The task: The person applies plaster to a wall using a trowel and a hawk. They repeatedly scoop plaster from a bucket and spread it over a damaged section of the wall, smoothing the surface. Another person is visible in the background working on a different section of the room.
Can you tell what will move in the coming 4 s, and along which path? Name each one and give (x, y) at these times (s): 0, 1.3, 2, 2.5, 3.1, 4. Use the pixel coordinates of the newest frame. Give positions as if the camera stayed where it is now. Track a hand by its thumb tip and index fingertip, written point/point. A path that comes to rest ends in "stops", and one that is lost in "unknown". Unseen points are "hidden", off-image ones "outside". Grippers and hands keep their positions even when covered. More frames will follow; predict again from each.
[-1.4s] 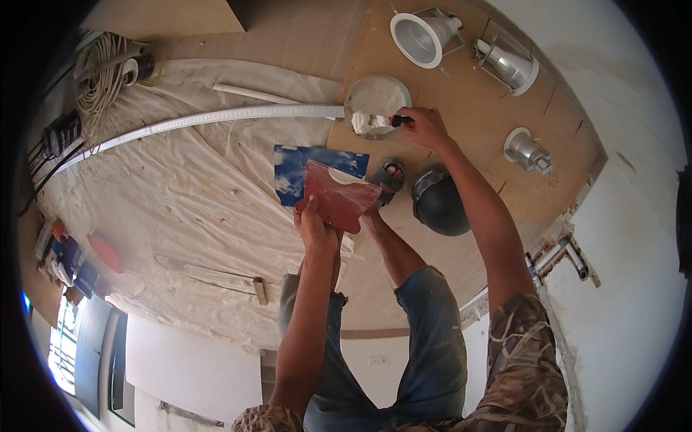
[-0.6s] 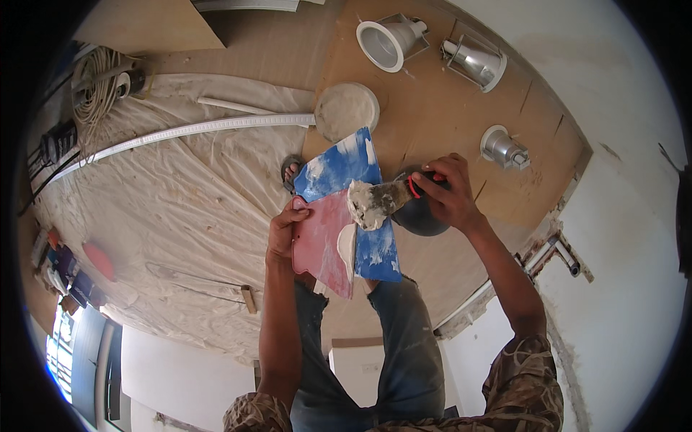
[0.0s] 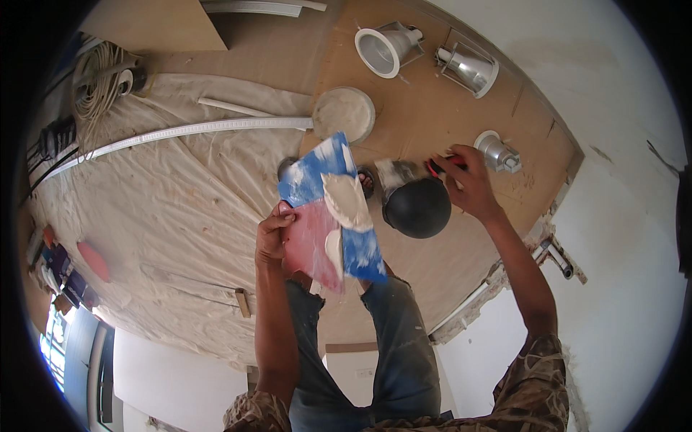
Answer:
blue plaster hawk: (330, 205) outside outside outside (182, 420) (166, 420)
red plastic scraper: (313, 244) outside outside outside (144, 415) (129, 400)
putty knife with red and black handle: (422, 170) (349, 189) hidden hidden hidden hidden
left hand: (294, 215)/(298, 204) outside outside outside (196, 429)/(187, 420) (174, 427)/(170, 422)
right hand: (449, 172)/(435, 158) (402, 278)/(406, 253) outside outside (137, 416)/(140, 412) (127, 399)/(127, 399)

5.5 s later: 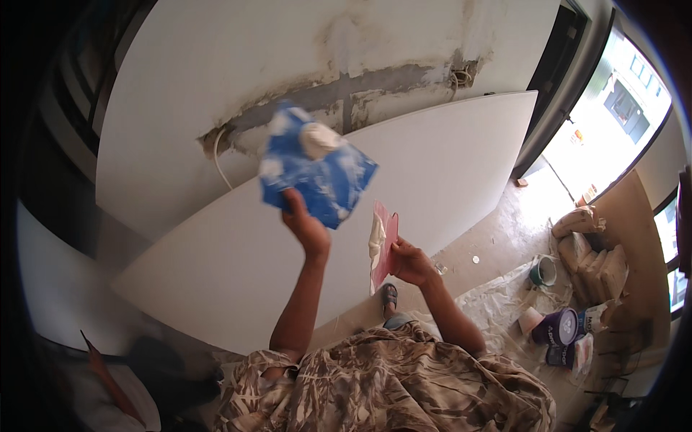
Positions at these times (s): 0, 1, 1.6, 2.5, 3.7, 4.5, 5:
blue plaster hawk: (316, 168) (232, 189) (233, 196) (228, 193) (226, 200) (237, 198) (231, 211)
red plastic scraper: (382, 246) (446, 75) (456, 84) (386, 67) (390, 93) (428, 98) (388, 78)
left hand: (286, 191)/(288, 174) (210, 193)/(206, 192) (208, 199)/(207, 199) (204, 194)/(205, 195) (200, 200)/(205, 199) (208, 194)/(215, 194) (205, 209)/(211, 209)
right hand: (393, 241)/(380, 233) (440, 91)/(447, 81) (457, 98)/(462, 90) (378, 91)/(391, 75) (387, 113)/(394, 95) (430, 100)/(440, 97) (383, 96)/(392, 81)

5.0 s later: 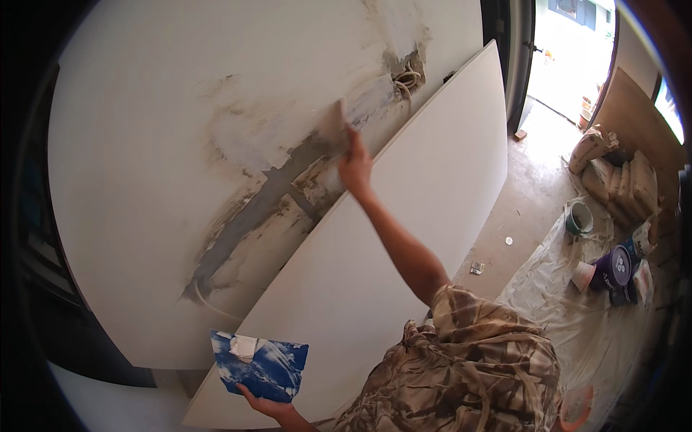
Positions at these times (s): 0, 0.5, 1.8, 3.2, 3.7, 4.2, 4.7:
red plastic scraper: (345, 124) (369, 125) (276, 183) (336, 166) (276, 208) (322, 181) (332, 140)
left hand: (236, 384)/(240, 369) (235, 382)/(239, 368) (237, 376)/(242, 359) (246, 377)/(251, 362) (240, 375)/(246, 359) (242, 373)/(249, 358) (248, 380)/(257, 370)
right hand: (350, 151)/(352, 126) (371, 149)/(374, 126) (297, 215)/(287, 191) (342, 177)/(344, 162) (285, 229)/(280, 205) (320, 179)/(328, 166) (324, 149)/(335, 134)

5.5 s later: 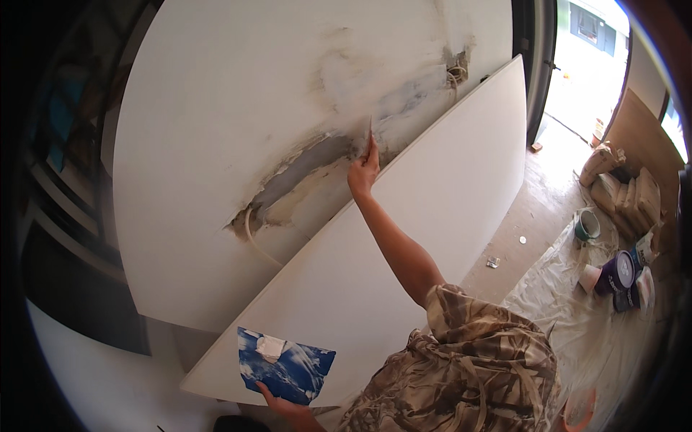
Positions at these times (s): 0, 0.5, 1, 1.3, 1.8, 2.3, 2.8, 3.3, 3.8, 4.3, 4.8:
red plastic scraper: (369, 143) (361, 146) (325, 157) (324, 183) (306, 188) (318, 161) (366, 148) (376, 151) (313, 166) (276, 205) (340, 144)
right hand: (360, 158)/(367, 136) (365, 168)/(373, 147) (331, 190)/(333, 169) (329, 204)/(330, 183) (313, 213)/(309, 188) (324, 187)/(324, 169) (370, 159)/(374, 143) (378, 143)/(379, 130) (329, 187)/(324, 165) (289, 235)/(282, 210) (328, 157)/(341, 136)

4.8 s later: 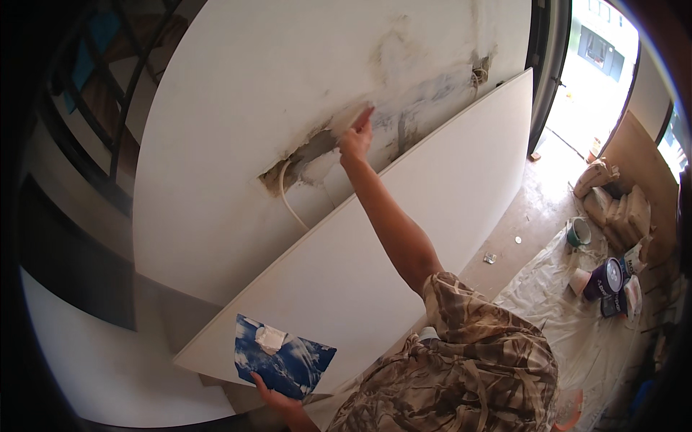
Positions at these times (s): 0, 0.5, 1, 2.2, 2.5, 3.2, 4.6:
blue plaster hawk: (280, 357) (277, 359) (274, 363) (276, 365) (281, 359) (286, 356) (296, 358)
red plastic scraper: (362, 118) (329, 140) (334, 163) (331, 181) (316, 143) (397, 234) (396, 297)
left hand: (251, 373)/(258, 358) (249, 373)/(255, 357) (247, 378)/(252, 361) (249, 385)/(253, 368) (254, 380)/(260, 364) (257, 373)/(266, 355) (279, 382)/(276, 367)
right hand: (348, 129)/(364, 111) (320, 162)/(329, 139) (338, 144)/(341, 139) (326, 180)/(330, 169) (323, 118)/(317, 115) (412, 252)/(398, 245) (413, 295)/(405, 295)

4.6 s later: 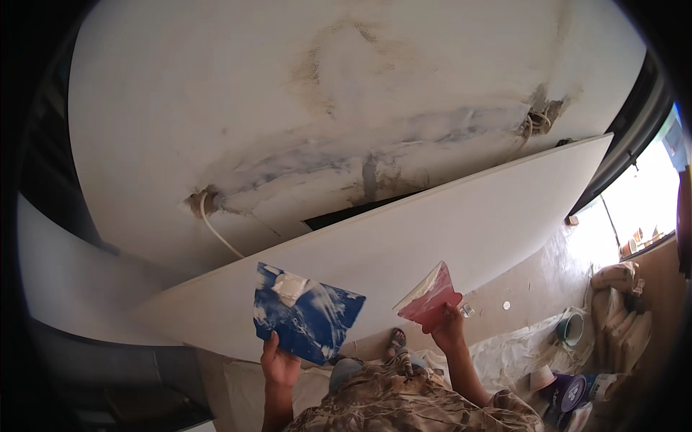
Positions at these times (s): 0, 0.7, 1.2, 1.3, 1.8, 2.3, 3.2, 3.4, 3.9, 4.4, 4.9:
blue plaster hawk: (305, 313) (280, 322) (276, 311) (276, 308) (270, 304) (404, 282) (370, 329) (336, 361) (329, 367) (341, 359) (346, 367)
red plastic scraper: (430, 299) (429, 216) (450, 236) (454, 238) (491, 291) (531, 340) (454, 238) (440, 227) (452, 178) (472, 262) (397, 356)
large white board: (378, 265) (390, 264) (403, 278) (403, 281) (441, 311) (477, 337) (444, 372) stops
left hand: (272, 331)/(276, 314) (266, 354)/(265, 337) (258, 347)/(255, 326) (258, 344)/(256, 322) (256, 346)/(252, 325) (375, 309)/(371, 292) (353, 365)/(344, 348) (328, 398)/(316, 381) (324, 405)/(312, 389) (334, 399)/(321, 381) (354, 397)/(337, 379)
right hand: (448, 304)/(440, 301) (438, 197)/(430, 185) (461, 219)/(454, 209) (465, 224)/(459, 215) (504, 277)/(492, 266) (545, 327)/(537, 325) (464, 235)/(459, 230) (450, 225)/(443, 219) (470, 175)/(458, 175) (493, 270)/(488, 264) (437, 351)/(413, 363)

